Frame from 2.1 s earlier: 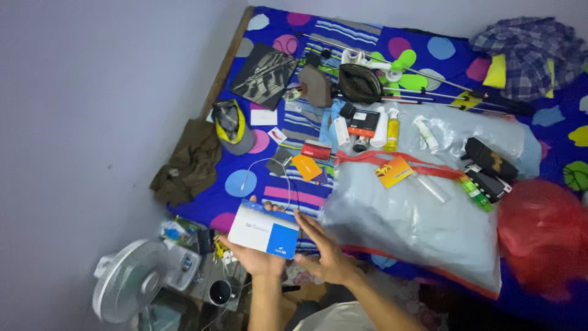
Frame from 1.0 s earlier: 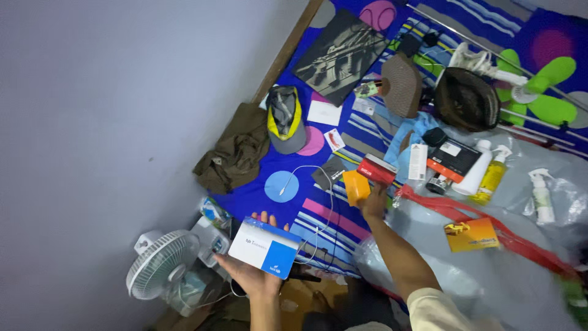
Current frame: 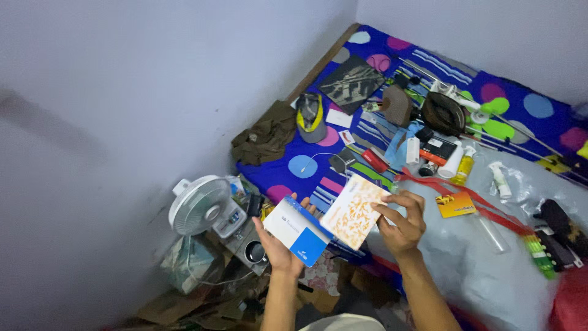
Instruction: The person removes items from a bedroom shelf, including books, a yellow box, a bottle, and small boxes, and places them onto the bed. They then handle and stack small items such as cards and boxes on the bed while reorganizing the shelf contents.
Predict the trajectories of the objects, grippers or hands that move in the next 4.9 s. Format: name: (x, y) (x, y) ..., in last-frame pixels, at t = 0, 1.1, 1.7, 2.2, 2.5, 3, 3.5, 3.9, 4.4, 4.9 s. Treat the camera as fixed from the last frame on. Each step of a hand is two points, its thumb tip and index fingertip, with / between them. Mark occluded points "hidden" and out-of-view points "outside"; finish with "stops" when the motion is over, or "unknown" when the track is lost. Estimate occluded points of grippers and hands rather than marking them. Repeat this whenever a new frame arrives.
orange and white patterned passbook: (355, 211) (320, 230) (343, 176) (325, 175) (319, 173) (304, 171) (308, 163) (278, 185) (266, 235) hidden
yellow-orange Simpedes passbook: (456, 204) (456, 204) (457, 211) (404, 196) (384, 190) (387, 184) (390, 177) (355, 234) (358, 284) (309, 255)
red and white passbook: (375, 161) (375, 161) (375, 161) (375, 161) (375, 161) (372, 159) (350, 133) (308, 185) (298, 233) (285, 255)
left hand: (252, 217)/(294, 194) (304, 222)/(310, 195) (319, 165)/(327, 152) (297, 165)/(309, 154) (290, 169)/(299, 157) (283, 176)/(277, 168) (280, 173)/(282, 155) (300, 189)/(288, 163) (290, 236)/(282, 205) (279, 287)/(293, 225)
right hand: (380, 208)/(376, 204) (326, 267)/(324, 243) (460, 202)/(457, 201) (411, 190)/(420, 188) (387, 167)/(386, 169) (369, 156)/(370, 158) (370, 150)/(365, 145) (332, 195)/(331, 162) (324, 238)/(320, 205) (319, 198)/(323, 183)

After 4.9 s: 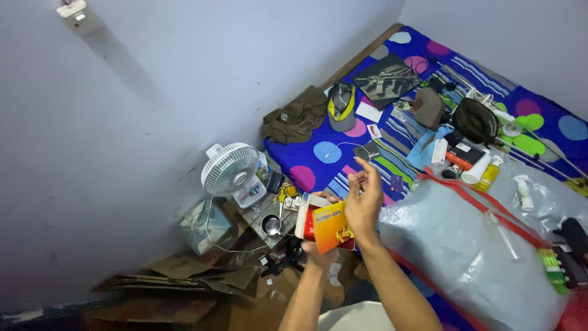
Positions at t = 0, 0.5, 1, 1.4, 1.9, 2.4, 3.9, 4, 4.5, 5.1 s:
blue and white bank passbook: hidden (305, 219) (286, 203) (280, 188) (294, 159) (302, 149) hidden hidden hidden hidden
yellow-orange Simpedes passbook: (333, 226) (327, 216) (330, 207) (333, 177) (345, 135) (350, 120) (363, 222) (375, 200) (391, 127) hidden
dark gray BritAma passbook: (367, 151) (367, 151) (367, 151) (367, 151) (367, 151) (363, 155) (357, 206) (354, 182) (414, 142) (378, 150)
left hand: (304, 248)/(320, 197) (326, 222)/(317, 193) (299, 207)/(305, 183) (291, 192)/(300, 170) (297, 161)/(306, 151) (303, 150)/(314, 141) (332, 177)/(361, 182) (331, 171)/(363, 174) (331, 137)/(375, 142) (356, 133)/(380, 137)
right hand: (349, 174)/(355, 161) (346, 192)/(344, 172) (340, 214)/(336, 195) (340, 193)/(337, 184) (378, 162)/(385, 158) (367, 156)/(371, 154) (362, 238)/(355, 171) (362, 210)/(378, 154) (416, 139)/(421, 133) (403, 128)/(394, 122)

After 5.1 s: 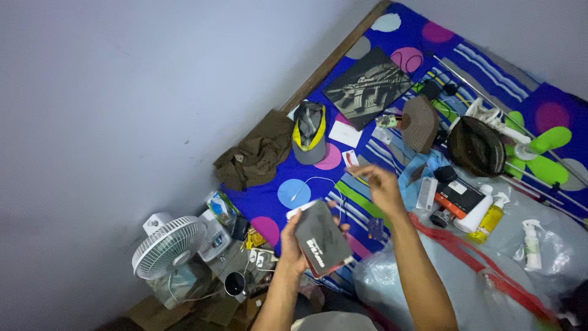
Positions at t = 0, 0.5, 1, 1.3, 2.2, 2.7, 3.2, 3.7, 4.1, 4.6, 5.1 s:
red and white passbook: hidden (304, 230) (299, 244) (296, 254) outside outside outside hidden hidden hidden hidden
dark gray BritAma passbook: (322, 237) (277, 218) (266, 229) (270, 237) outside outside outside outside outside outside outside
white passbook with colorful artwork: (345, 133) (345, 133) (338, 140) (340, 176) outside outside hidden hidden hidden hidden hidden
left hand: (297, 208)/(332, 205) (233, 209)/(272, 187) (227, 225)/(259, 198) (230, 226)/(268, 202) outside/(306, 323) outside outside outside outside outside outside
right hand: (368, 178)/(356, 174) (335, 154)/(340, 144) (335, 152)/(339, 142) (350, 176)/(356, 164) outside outside outside outside outside outside outside

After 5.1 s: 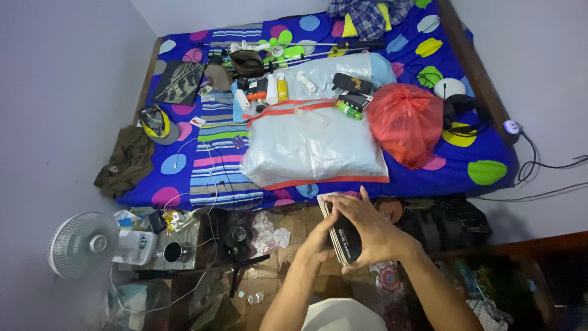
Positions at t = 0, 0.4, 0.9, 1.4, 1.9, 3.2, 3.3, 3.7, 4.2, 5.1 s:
orange and white patterned passbook: hidden hidden hidden hidden hidden (308, 182) (313, 185) (330, 203) hidden hidden
dark gray BritAma passbook: (345, 234) (329, 220) (313, 215) (311, 200) (359, 202) (377, 217) (358, 216) (361, 216) (336, 209) (382, 218)
white passbook with colorful artwork: hidden hidden hidden hidden hidden (331, 198) (329, 198) hidden hidden (309, 183)
left hand: (332, 208)/(354, 205) (344, 246)/(327, 194) (321, 237)/(307, 177) (306, 208)/(310, 201) (305, 204)/(316, 195) (325, 212)/(332, 194) (328, 215)/(336, 196) (325, 213)/(332, 195) (330, 217)/(344, 209) (329, 213)/(335, 195)
right hand: (342, 274)/(333, 200) (366, 207)/(339, 200) (326, 202)/(327, 182) (310, 207)/(348, 180) (358, 208)/(368, 201) (365, 222)/(376, 202) (351, 221)/(362, 199) (357, 221)/(366, 200) (337, 214)/(357, 193) (383, 222)/(382, 204)

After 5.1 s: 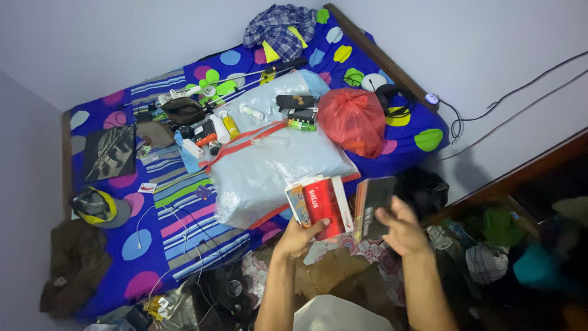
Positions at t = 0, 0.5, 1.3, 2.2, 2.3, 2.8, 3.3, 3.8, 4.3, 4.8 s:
orange and white patterned passbook: hidden (295, 200) hidden hidden hidden hidden hidden hidden (306, 201) (329, 205)
yellow-orange Simpedes passbook: hidden hidden (327, 207) (351, 198) (342, 197) (322, 203) (333, 207) hidden hidden hidden
red and white passbook: (326, 208) (329, 194) (333, 173) (332, 196) (332, 198) (314, 204) (314, 205) (327, 203) hidden hidden
dark gray BritAma passbook: (377, 208) (371, 206) (350, 199) (372, 198) (364, 198) (348, 208) (367, 205) (386, 205) (375, 207) (361, 212)
white passbook with colorful artwork: (298, 203) (321, 209) (309, 198) (306, 199) (312, 203) (309, 203) (306, 204) (302, 204) (332, 205) hidden
left hand: (327, 223)/(325, 204) (329, 221)/(325, 201) (333, 213)/(337, 202) (333, 223)/(333, 206) (344, 231)/(346, 211) (345, 215)/(347, 205) (345, 215)/(342, 206) (334, 215)/(331, 204) (332, 218)/(330, 202) (327, 220)/(325, 205)
right hand: (380, 211)/(371, 195) (372, 208)/(366, 189) (352, 202)/(363, 185) (376, 202)/(376, 185) (363, 201)/(369, 185) (352, 209)/(358, 185) (372, 210)/(373, 190) (390, 207)/(383, 188) (378, 210)/(372, 189) (366, 214)/(364, 189)

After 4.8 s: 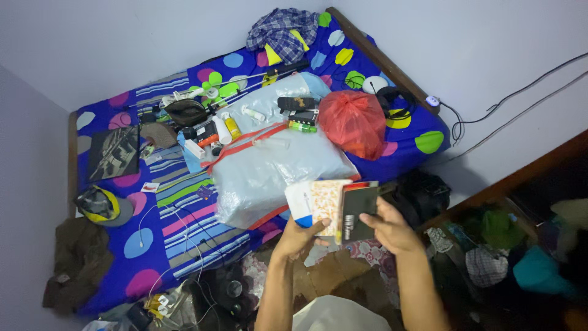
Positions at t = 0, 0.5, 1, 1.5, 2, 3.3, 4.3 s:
blue and white bank passbook: (301, 204) (316, 210) (332, 217) (350, 224) (474, 256) outside hidden
dark gray BritAma passbook: (359, 213) (314, 216) (319, 237) hidden hidden hidden hidden
left hand: (325, 221)/(324, 206) (291, 207)/(328, 208) (306, 221)/(336, 218) (353, 249)/(351, 202) (450, 242)/(486, 231) outside outside
right hand: (364, 216)/(362, 190) (315, 216)/(326, 183) (312, 262)/(296, 205) (376, 249)/(391, 191) (476, 272)/(506, 253) outside outside

